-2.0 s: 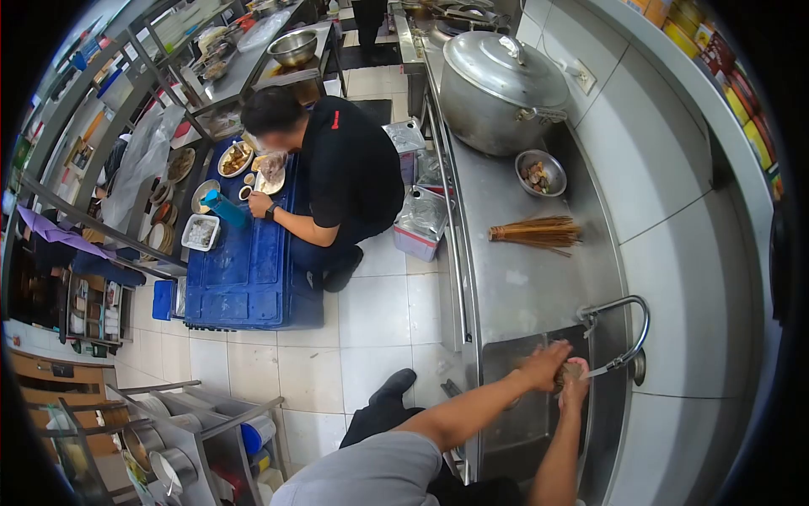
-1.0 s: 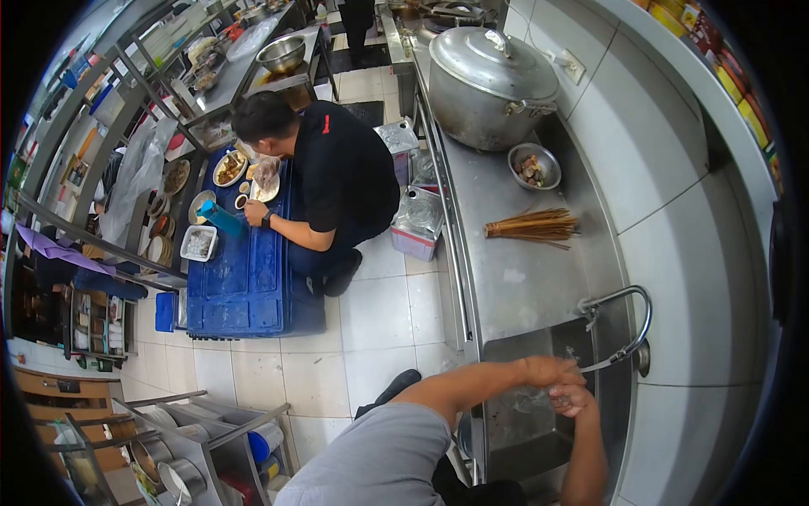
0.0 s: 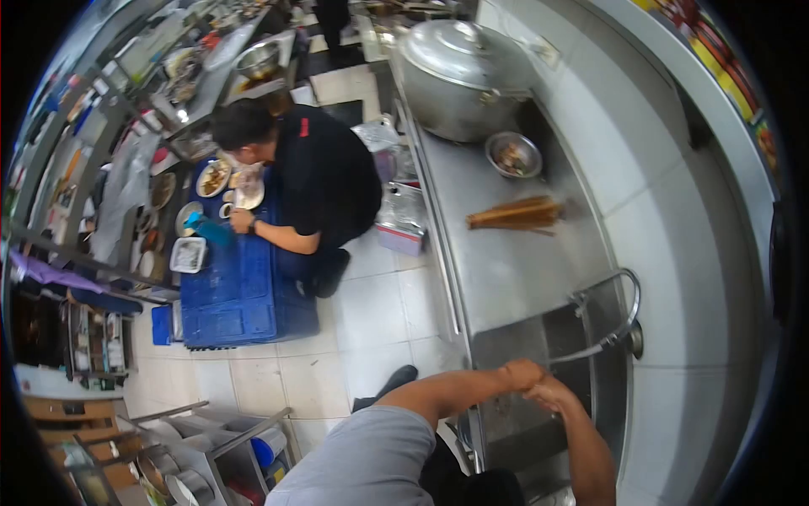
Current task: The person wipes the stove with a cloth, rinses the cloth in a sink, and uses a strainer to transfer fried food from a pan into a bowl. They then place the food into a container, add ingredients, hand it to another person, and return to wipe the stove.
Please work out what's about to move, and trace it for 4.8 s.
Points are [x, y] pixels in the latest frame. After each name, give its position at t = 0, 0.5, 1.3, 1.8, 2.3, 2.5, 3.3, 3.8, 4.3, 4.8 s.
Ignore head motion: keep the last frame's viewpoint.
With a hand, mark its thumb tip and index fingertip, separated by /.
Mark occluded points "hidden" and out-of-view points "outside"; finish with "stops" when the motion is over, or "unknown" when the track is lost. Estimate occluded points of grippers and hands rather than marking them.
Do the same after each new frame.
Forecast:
brown wiping cloth: [541, 386] [534, 390] hidden hidden hidden hidden outside outside outside outside
left hand: [528, 382]/[531, 376] [542, 375]/[545, 370] [514, 410]/[532, 405] [532, 407]/[532, 400] [527, 437]/[546, 428] [526, 423]/[538, 417] outside outside outside outside
right hand: [527, 385]/[525, 379] [543, 395]/[548, 382] [504, 423]/[517, 419] [537, 407]/[544, 402] [519, 435]/[528, 442] [522, 417]/[520, 418] outside outside outside outside

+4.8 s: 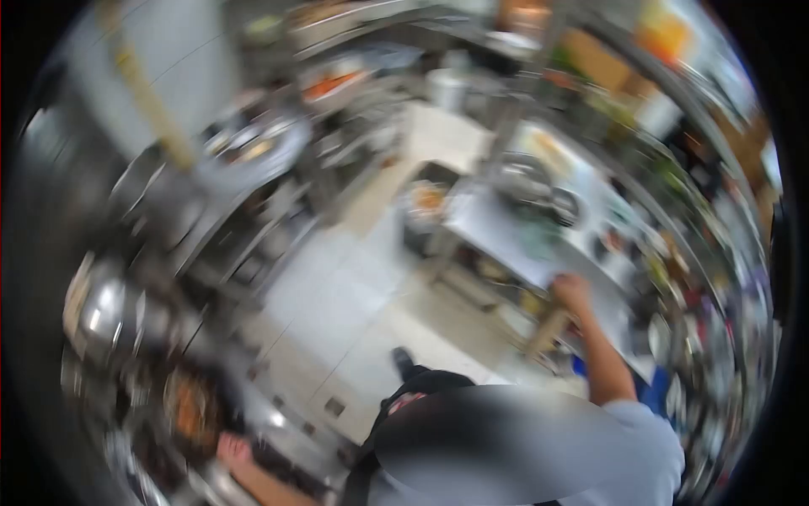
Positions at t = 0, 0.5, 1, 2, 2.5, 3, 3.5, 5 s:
brown wiping cloth: [549, 329] hidden hidden [577, 268] stops
long-handled wire strainer: [192, 407] [174, 416] [176, 437] hidden hidden hidden hidden [194, 362]
steel mixing bowl: [522, 181] [522, 181] [522, 181] [522, 181] [522, 181] [529, 177] [512, 195] [225, 349]
fried food pieces: [191, 407] [171, 421] [171, 438] hidden hidden hidden hidden [225, 354]
left hand: [221, 432]/[221, 440] [213, 443]/[220, 443] [214, 467]/[222, 468] [231, 414]/[232, 407] [278, 319]/[281, 313] [288, 290]/[292, 285] [275, 307]/[278, 301] [253, 462]/[261, 465]
right hand: [559, 278]/[560, 276] [563, 251]/[567, 250] [552, 267]/[556, 267] [542, 304]/[548, 301] [545, 223]/[538, 231] [531, 189]/[531, 199] [529, 217]/[529, 214] [236, 339]/[241, 340]

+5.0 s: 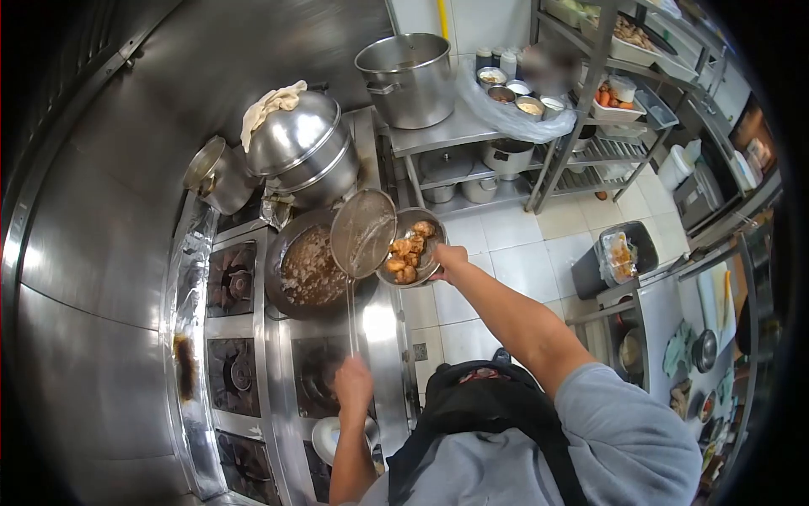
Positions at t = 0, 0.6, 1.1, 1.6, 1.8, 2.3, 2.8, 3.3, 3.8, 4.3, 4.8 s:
brown wiping cloth: [680, 397] [680, 397] [680, 397] [680, 397] [676, 408] [665, 432] stops
long-handled wire strainer: [363, 235] [316, 260] hidden hidden hidden hidden hidden hidden hidden hidden hidden
steel mixing bowl: [412, 248] [501, 248] [647, 287] [710, 308] stops
fried food pieces: [408, 252] [485, 242] [642, 283] [709, 306] stops
small clear plastic food bag: hidden hidden hidden hidden hidden [694, 495] [713, 432] [681, 441] [671, 465] stops
marinated chicken feet portion: hidden hidden hidden hidden hidden hidden [712, 430] [676, 442] [675, 451] [673, 460] [671, 468]
left hand: [355, 357]/[358, 363] [333, 322]/[341, 327] unknown
right hand: [434, 249]/[434, 251] [530, 278]/[528, 272] unknown

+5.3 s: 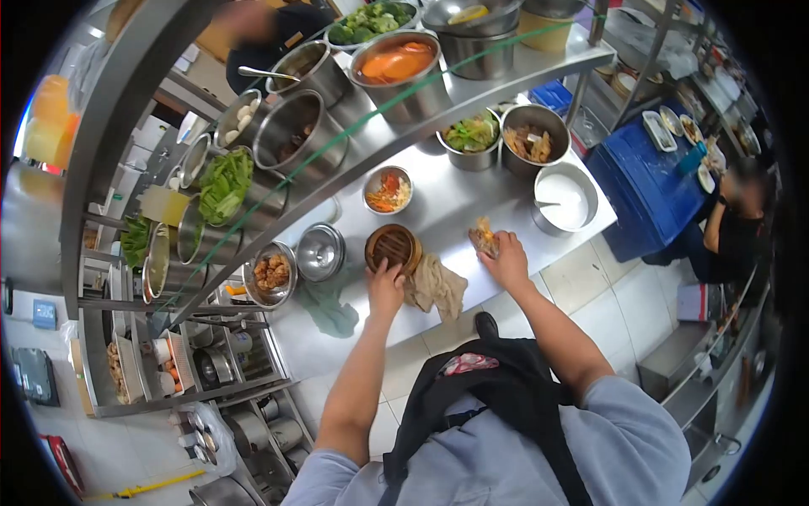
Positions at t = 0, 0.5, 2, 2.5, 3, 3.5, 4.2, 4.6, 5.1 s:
small clear plastic food bag: [483, 238] [490, 244] [382, 252] [386, 255] [385, 250] [390, 251] [388, 246] [385, 248] [385, 237]
marinated chicken feet portion: [482, 242] [485, 248] [390, 260] [397, 266] [395, 260] [398, 261] [396, 258] [393, 253] [388, 246]
left hand: [402, 273]/[395, 261] [363, 236]/[362, 228] [379, 247]/[372, 235] [381, 246]/[372, 235] [387, 246]/[378, 231] [383, 237]/[374, 232] [391, 244]/[383, 230] [384, 231]/[376, 230] [375, 239]/[369, 227]
right hand: [482, 253]/[496, 233] [489, 250]/[498, 245] [363, 212]/[369, 229] [364, 224]/[376, 231] [364, 218]/[380, 231] [368, 218]/[384, 228] [374, 212]/[384, 221] [365, 221]/[382, 230] [383, 222]/[395, 212]

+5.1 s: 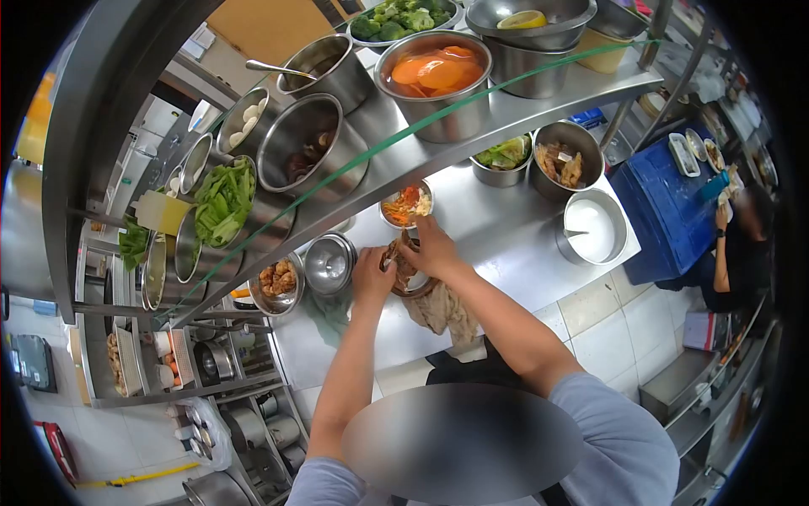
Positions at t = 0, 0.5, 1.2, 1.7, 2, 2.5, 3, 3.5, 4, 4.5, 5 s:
small clear plastic food bag: [402, 257] [401, 259] [404, 264] [408, 263] [390, 246] [399, 273] [398, 263] [394, 253] [397, 244] [410, 266] [339, 302]
marinated chicken feet portion: [404, 267] hidden hidden [411, 269] [394, 249] [407, 281] [408, 269] [410, 271] [409, 266] [418, 270] [411, 267]
left hand: [391, 258]/[385, 244] [398, 258]/[399, 252] [396, 256]/[397, 255] [377, 267]/[376, 266] [380, 269]/[379, 258] [382, 272]/[383, 265] [378, 269]/[378, 263] [374, 261]/[379, 253] [375, 246]/[378, 241] [411, 265]/[408, 245] [326, 305]/[327, 293]
right hand: [401, 241]/[414, 230] [406, 259]/[408, 255] [406, 250]/[406, 248] [438, 241]/[437, 243] [401, 247]/[394, 244] [408, 271]/[407, 262] [402, 249]/[402, 243] [394, 239]/[396, 235] [403, 236]/[407, 235] [405, 260]/[408, 262] [419, 213]/[410, 195]

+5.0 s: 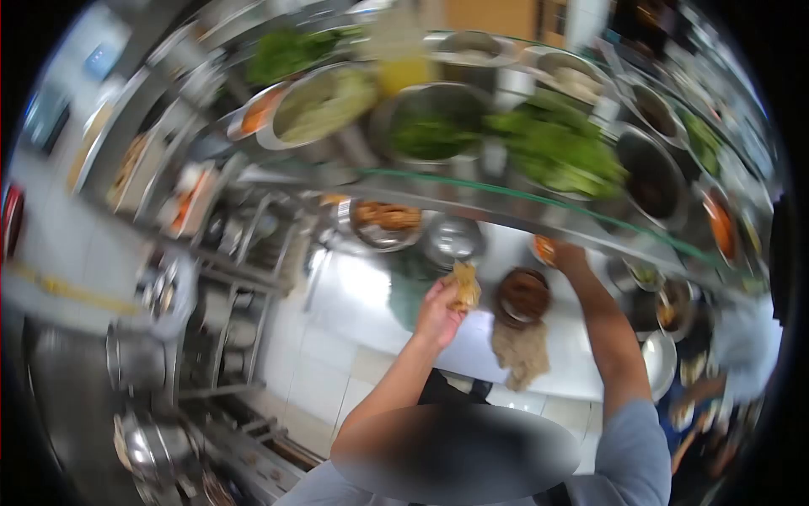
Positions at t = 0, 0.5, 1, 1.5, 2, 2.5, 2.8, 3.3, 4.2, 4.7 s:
small clear plastic food bag: [464, 287] [291, 248] hidden hidden hidden hidden hidden hidden hidden hidden
marinated chicken feet portion: [523, 296] [523, 296] [518, 290] [555, 298] [555, 298] [539, 296] [528, 295] [278, 379] [150, 479] [145, 477]
small bamboo steamer basket: [522, 299] [522, 299] [522, 299] [522, 299] [522, 299] [518, 298] [515, 297] [328, 349] [172, 480] [162, 480]
small white dish: [522, 300] [522, 300] [522, 300] [522, 300] [522, 300] [517, 302] [515, 300] [326, 351] [171, 480] [162, 481]
left hand: [451, 281]/[455, 270] [275, 247]/[259, 243] [481, 274]/[482, 269] [563, 233]/[554, 228] [536, 230]/[527, 233] [498, 295]/[491, 292] [497, 303]/[493, 291] [304, 370]/[296, 352] [172, 492]/[175, 493] [161, 489]/[166, 491]
right hand: [545, 252]/[546, 232] [561, 249]/[568, 247] [525, 299]/[531, 294] [562, 301]/[562, 297] [545, 280]/[544, 278] [541, 285]/[539, 281] [539, 280]/[539, 275] [359, 316]/[365, 303] [146, 465]/[149, 464] [119, 450]/[117, 452]

